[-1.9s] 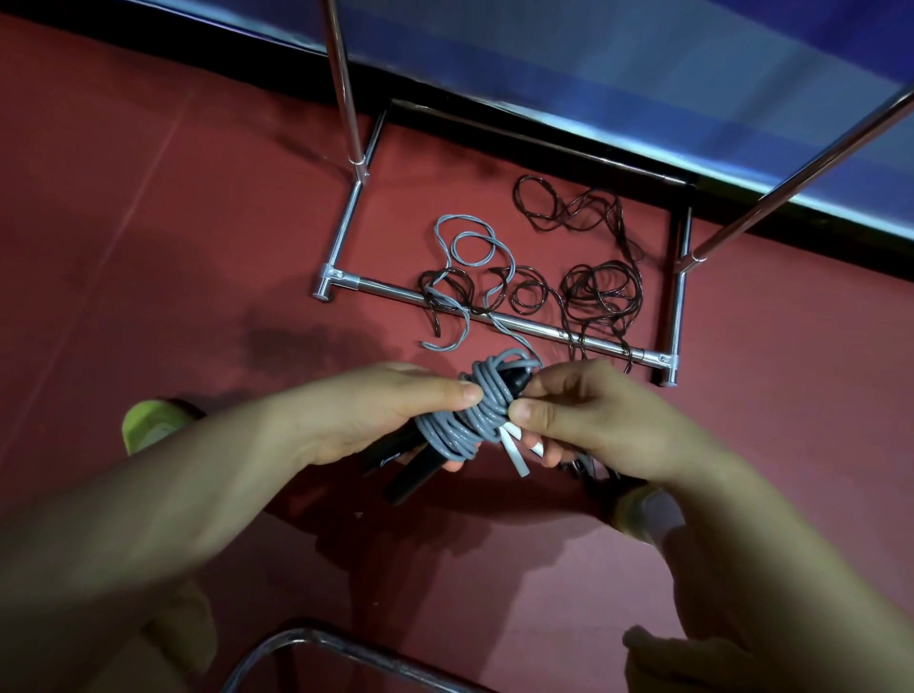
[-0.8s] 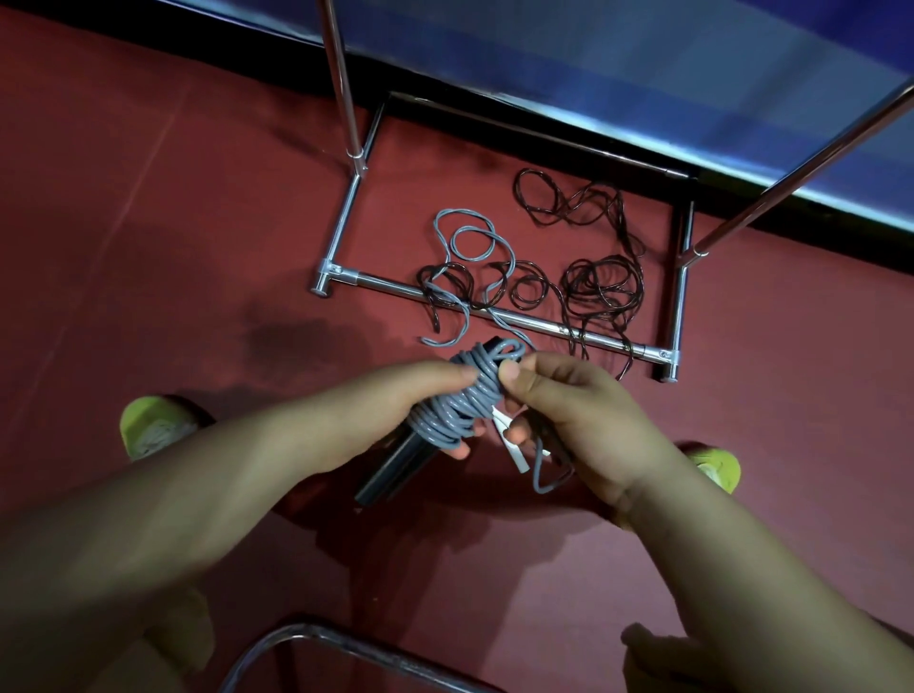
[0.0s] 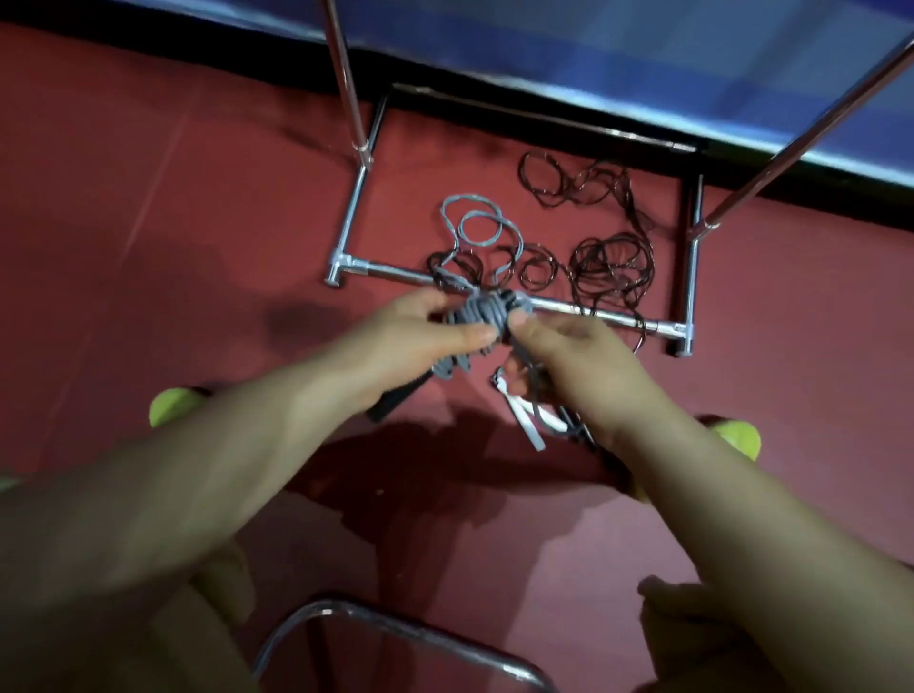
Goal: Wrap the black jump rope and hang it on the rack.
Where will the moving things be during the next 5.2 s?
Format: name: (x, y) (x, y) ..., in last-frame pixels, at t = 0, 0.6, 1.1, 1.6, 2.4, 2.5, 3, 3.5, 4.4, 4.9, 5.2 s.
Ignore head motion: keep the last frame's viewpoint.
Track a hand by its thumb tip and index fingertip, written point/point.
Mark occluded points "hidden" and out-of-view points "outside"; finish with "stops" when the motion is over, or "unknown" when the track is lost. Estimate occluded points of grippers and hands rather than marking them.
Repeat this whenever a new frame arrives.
jump rope with black handles and gray cord: (457, 343) (483, 344) (500, 330) (508, 340) (537, 366) (540, 369) (524, 343) (535, 340) (510, 362) (481, 369) (490, 370)
left hand: (493, 333)/(486, 323) (490, 347)/(504, 317) (521, 359)/(503, 297) (520, 337)/(532, 267) (554, 380)/(550, 304) (560, 379)/(570, 274) (537, 342)/(537, 269) (538, 338)/(545, 283) (550, 369)/(553, 313) (466, 282)/(465, 276) (523, 309)/(530, 319)
right hand: (506, 307)/(502, 359) (528, 295)/(516, 326) (544, 306)/(534, 350) (551, 301)/(544, 336) (564, 319)/(575, 337) (571, 319)/(581, 342) (642, 291)/(623, 318) (709, 267)/(626, 287) (592, 306)/(602, 290) (552, 290)/(553, 294) (572, 305)/(575, 317)

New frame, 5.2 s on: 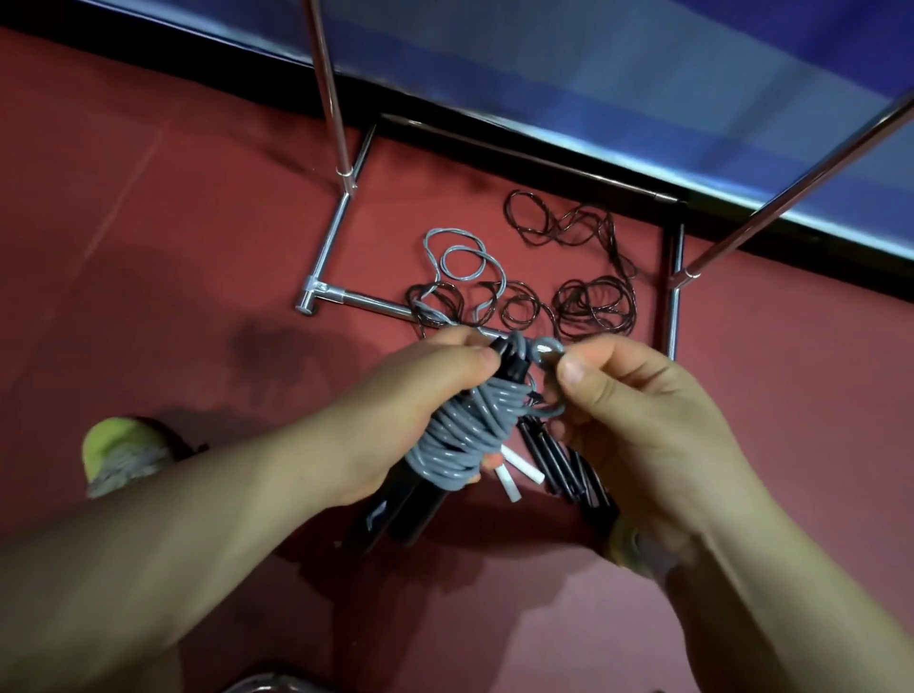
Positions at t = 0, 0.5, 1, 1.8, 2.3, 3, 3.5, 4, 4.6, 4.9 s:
jump rope with black handles and gray cord: (457, 440) (486, 461) (516, 430) (469, 384) (456, 401) (453, 390) (460, 340) (472, 363) (438, 324) (448, 324)
left hand: (499, 367)/(505, 380) (526, 425)/(562, 383) (589, 471)/(597, 393) (507, 338)/(532, 298) (485, 288)/(520, 274) (471, 286)/(515, 270) (487, 325)/(518, 266) (487, 370)/(518, 292) (474, 334)/(486, 281) (505, 348)/(501, 278)
right hand: (553, 374)/(556, 391) (561, 431)/(536, 414) (616, 436)/(585, 418) (567, 350)/(561, 334) (523, 312)/(527, 292) (517, 327)/(526, 332) (502, 316)/(521, 333) (505, 338)/(539, 344) (475, 306)/(494, 323) (486, 295)/(497, 321)

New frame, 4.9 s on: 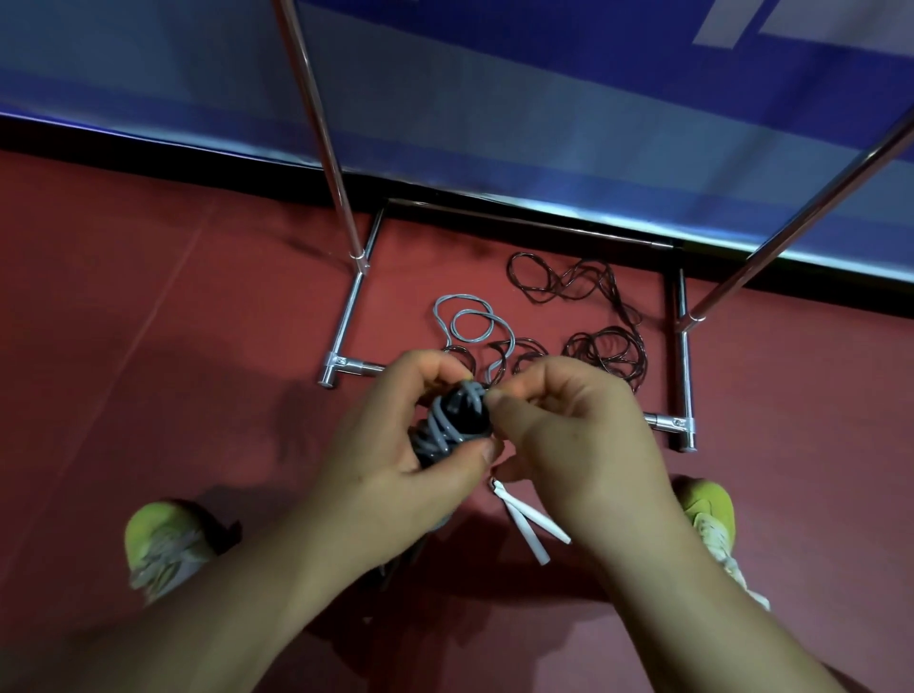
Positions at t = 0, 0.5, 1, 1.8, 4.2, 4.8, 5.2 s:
jump rope with black handles and gray cord: (447, 429) (420, 470) (424, 485) (395, 456) (443, 511) (444, 508) (442, 520)
left hand: (497, 451)/(488, 389) (456, 410)/(472, 351) (461, 409)/(483, 377) (402, 352)/(444, 344) (441, 409)/(472, 403) (490, 437)/(488, 402) (497, 458)/(509, 423)
right hand: (481, 392)/(490, 422) (499, 370)/(502, 388) (517, 344)/(510, 375) (500, 453)/(489, 466) (457, 403)/(444, 408) (504, 388)/(491, 395) (496, 414)/(506, 432)

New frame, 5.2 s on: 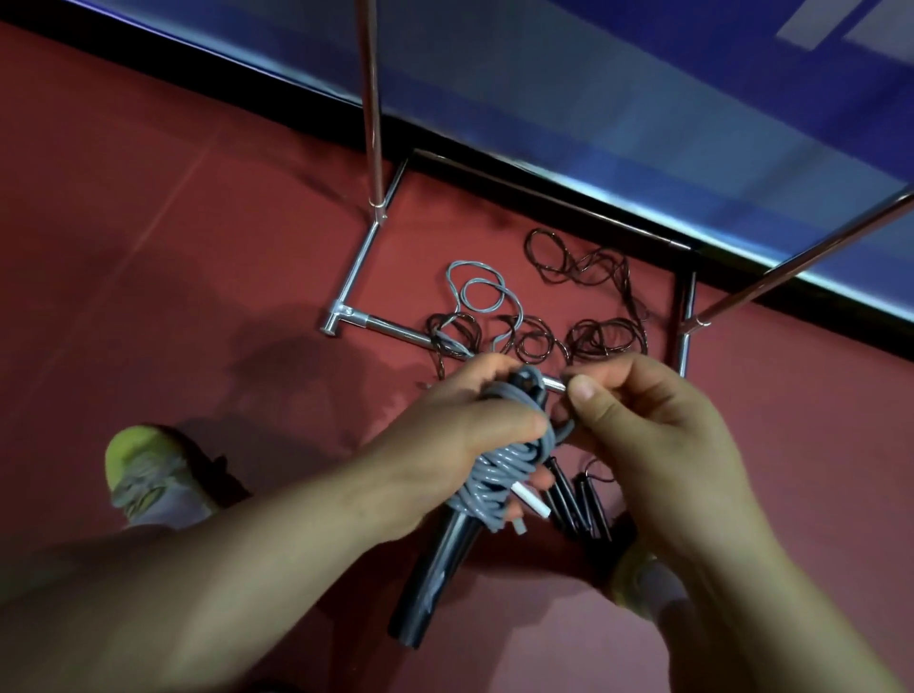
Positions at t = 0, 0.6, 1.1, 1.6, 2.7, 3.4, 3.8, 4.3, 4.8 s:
jump rope with black handles and gray cord: (486, 479) (497, 436) (478, 430) (514, 457) (485, 467) (476, 426) (484, 451) (484, 472) (472, 483)
left hand: (555, 426)/(560, 394) (565, 435)/(559, 406) (534, 412)/(524, 384) (556, 451)/(559, 420) (556, 444)/(546, 400) (527, 378)/(538, 333) (532, 415)/(557, 363) (526, 431)/(578, 381) (515, 427)/(539, 384)
right hand: (553, 383)/(559, 402) (545, 387)/(570, 426) (524, 376)/(542, 415) (566, 482)/(588, 456) (540, 390)/(557, 408) (564, 372)/(568, 341) (557, 390)/(561, 388) (552, 406)/(560, 423) (545, 385)/(526, 374)

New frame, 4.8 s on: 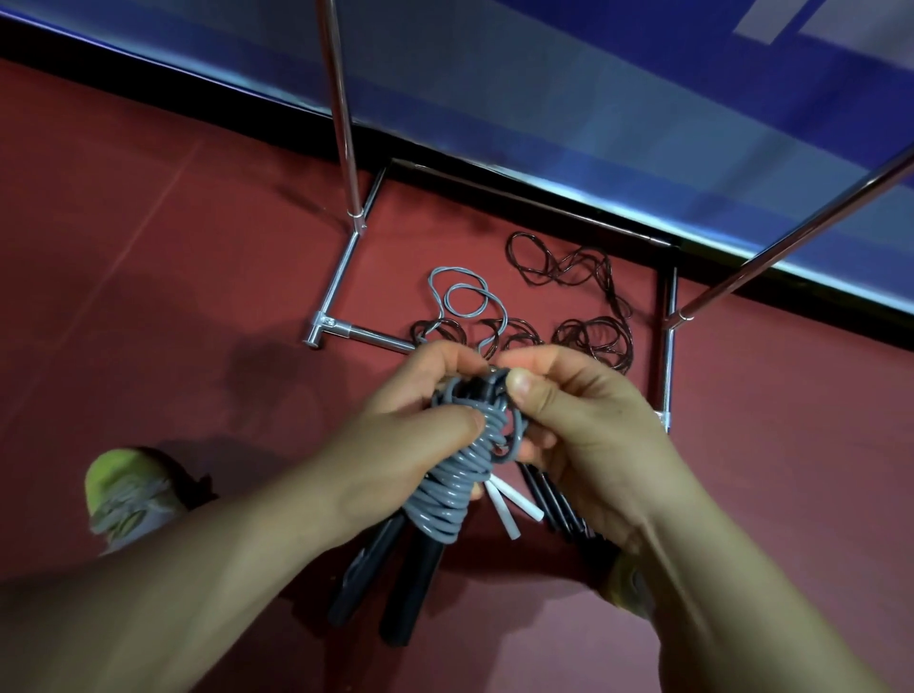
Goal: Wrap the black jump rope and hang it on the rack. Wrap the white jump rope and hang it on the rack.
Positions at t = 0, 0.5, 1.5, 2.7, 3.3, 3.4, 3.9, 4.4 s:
jump rope with black handles and gray cord: (443, 489) (432, 510) (448, 520) (532, 117) hidden hidden hidden hidden
left hand: (481, 429)/(506, 384) (481, 459)/(510, 362) (522, 480)/(508, 422) unknown
right hand: (508, 385)/(491, 374) (485, 389)/(506, 424) (513, 423)/(510, 444) unknown

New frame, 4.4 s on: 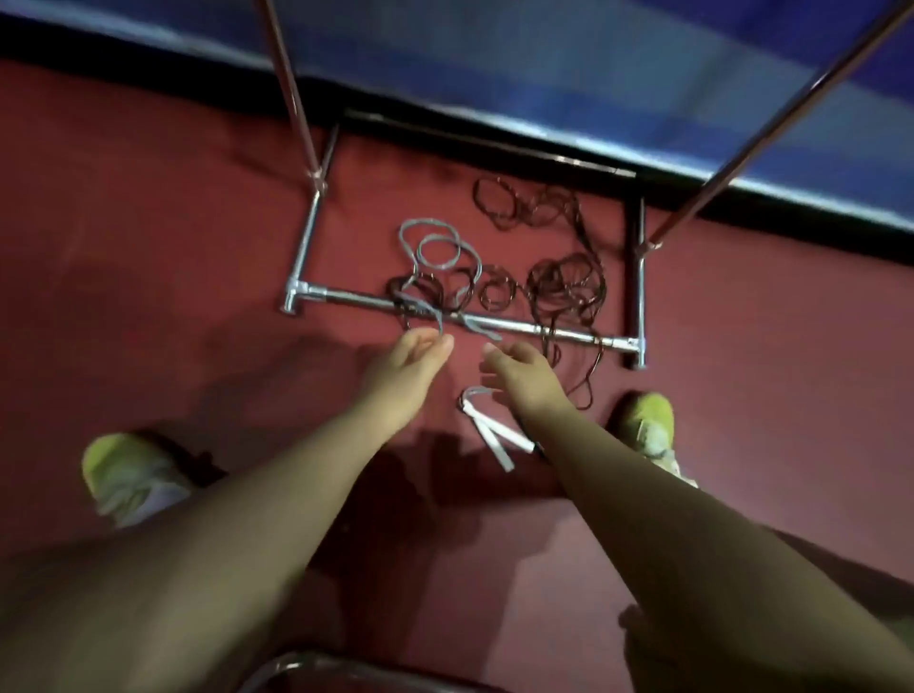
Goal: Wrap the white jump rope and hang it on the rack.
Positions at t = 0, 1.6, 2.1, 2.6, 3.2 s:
jump rope with white handles and gray cord: (493, 432) (451, 435) (347, 413) (347, 314) (484, 452)
left hand: (457, 337)/(448, 338) (459, 434)/(476, 463) unknown
right hand: (484, 348)/(482, 356) (544, 271)/(489, 314) (464, 262)/(466, 347) (455, 345)/(451, 334) (498, 362)/(517, 377)

